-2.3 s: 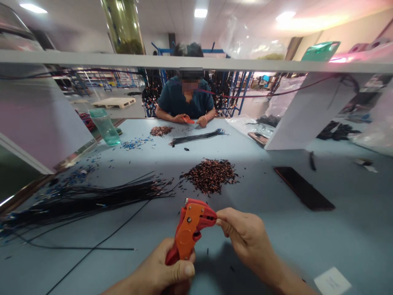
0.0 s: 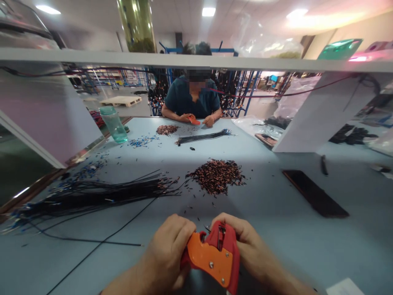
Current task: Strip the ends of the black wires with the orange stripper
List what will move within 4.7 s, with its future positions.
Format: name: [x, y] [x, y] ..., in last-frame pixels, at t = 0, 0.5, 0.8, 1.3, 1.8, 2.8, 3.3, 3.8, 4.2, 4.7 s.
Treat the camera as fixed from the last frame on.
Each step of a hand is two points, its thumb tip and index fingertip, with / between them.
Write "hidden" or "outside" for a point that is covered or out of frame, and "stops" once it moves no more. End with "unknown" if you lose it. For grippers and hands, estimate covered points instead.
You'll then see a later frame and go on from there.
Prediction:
orange and red wire stripper: [206, 256] [207, 258] [206, 258] [207, 259] [207, 259] [205, 258] [194, 233] [165, 200] [183, 213] [191, 222]
short black wire piece: hidden hidden hidden hidden hidden hidden hidden [221, 215] [224, 207] [220, 211]
left hand: [190, 255]/[200, 239] [188, 253]/[201, 236] [189, 253]/[200, 238] [190, 251]/[199, 239] [190, 252]/[200, 241] [189, 251]/[194, 259] [188, 242]/[189, 237] [184, 218]/[181, 214] [191, 244]/[194, 235] [198, 264]/[200, 251]
right hand: [213, 239]/[216, 242] [212, 244]/[217, 253] [213, 245]/[218, 254] [214, 247]/[221, 256] [213, 247]/[223, 256] [213, 249]/[218, 258] [214, 234]/[214, 244] [228, 218]/[219, 209] [230, 212]/[226, 212] [226, 214]/[224, 220]

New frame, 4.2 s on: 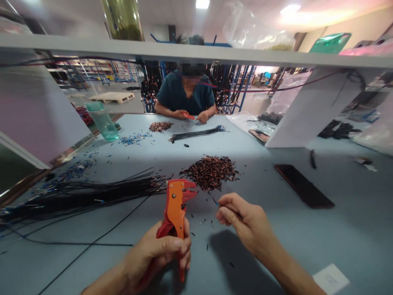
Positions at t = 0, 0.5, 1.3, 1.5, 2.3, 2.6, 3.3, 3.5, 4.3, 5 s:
orange and red wire stripper: [176, 211] [184, 220] [188, 226] [188, 226] [189, 227] [188, 226] [189, 228] [187, 226] [170, 205] [195, 237]
short black wire piece: [217, 203] [213, 207] [213, 209] [214, 209] [215, 212] [215, 213] [216, 213] [216, 214] [214, 212] hidden
left hand: [183, 242]/[187, 233] [191, 262]/[193, 249] [190, 272]/[194, 257] [190, 273]/[194, 260] [193, 267]/[189, 266] [196, 261]/[187, 268] [198, 269]/[184, 271] [195, 266]/[181, 265] [182, 234]/[184, 223] [181, 241]/[188, 225]
right hand: [223, 208]/[219, 208] [219, 210]/[217, 217] [223, 210]/[217, 215] [223, 211]/[218, 218] [221, 211]/[217, 219] [222, 212]/[218, 221] [222, 215]/[218, 224] [221, 215]/[218, 225] [220, 212]/[218, 220] [209, 222]/[209, 232]

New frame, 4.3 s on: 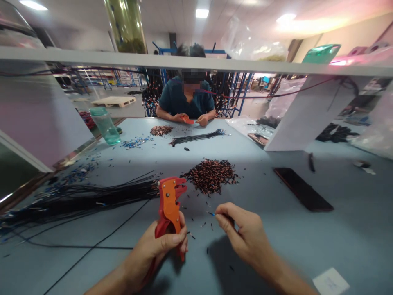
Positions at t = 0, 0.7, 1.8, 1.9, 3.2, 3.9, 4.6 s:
orange and red wire stripper: [171, 208] [195, 240] [201, 253] [201, 253] [177, 218] [168, 209] [165, 215]
short black wire piece: [214, 215] hidden hidden hidden [209, 221] [213, 215] hidden
left hand: [183, 236]/[185, 226] [182, 244]/[188, 227] [182, 248]/[191, 233] [182, 248]/[191, 233] [181, 237]/[181, 230] [170, 224]/[183, 218] [168, 224]/[177, 220]
right hand: [220, 214]/[217, 223] [209, 225]/[209, 235] [202, 243]/[211, 249] [202, 244]/[210, 250] [210, 222]/[210, 231] [215, 216]/[214, 220] [107, 164]/[100, 161]

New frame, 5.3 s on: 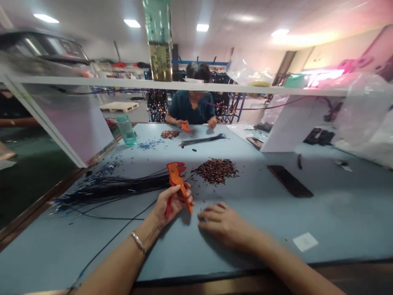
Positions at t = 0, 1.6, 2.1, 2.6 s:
tall green bottle of tea: [159, 37] [159, 37] [159, 37] [159, 16]
left hand: [181, 187]/[189, 187] [190, 199]/[194, 193] [184, 197]/[189, 192] [178, 194]/[186, 190]
right hand: [211, 226]/[201, 226] [219, 191]/[213, 180] unknown

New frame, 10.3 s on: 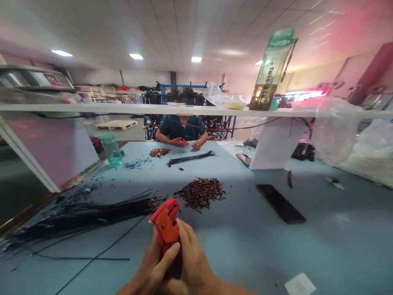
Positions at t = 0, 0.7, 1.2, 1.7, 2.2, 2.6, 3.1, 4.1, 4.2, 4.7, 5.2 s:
orange and red wire stripper: [168, 229] [199, 216] [198, 219] [187, 218] [189, 218] [181, 222] [200, 213] [182, 220] [180, 228] [182, 235] [182, 235]
long black wire: [71, 258] [71, 258] outside outside [46, 290] [48, 290] outside outside [43, 286] [56, 263] [31, 289]
long black wire: [107, 248] [92, 263] [79, 262] [66, 261] [54, 261] stops
left hand: [175, 242]/[173, 220] [121, 228]/[128, 229] [121, 269]/[120, 273] [115, 186]/[118, 188] [164, 230]/[168, 231] [177, 251]/[183, 239] [160, 232]/[165, 230] [153, 223]/[155, 214] [150, 222]/[151, 212] [154, 224]/[160, 224] [155, 226]/[158, 228]
right hand: [158, 286]/[177, 220] [195, 247]/[191, 218] [193, 241]/[191, 223] [193, 252]/[182, 223] [189, 242]/[182, 222] [186, 247]/[184, 217] [191, 230]/[193, 214] [187, 242]/[176, 228] [188, 247]/[175, 237] [192, 258]/[176, 245] [190, 260]/[176, 246]

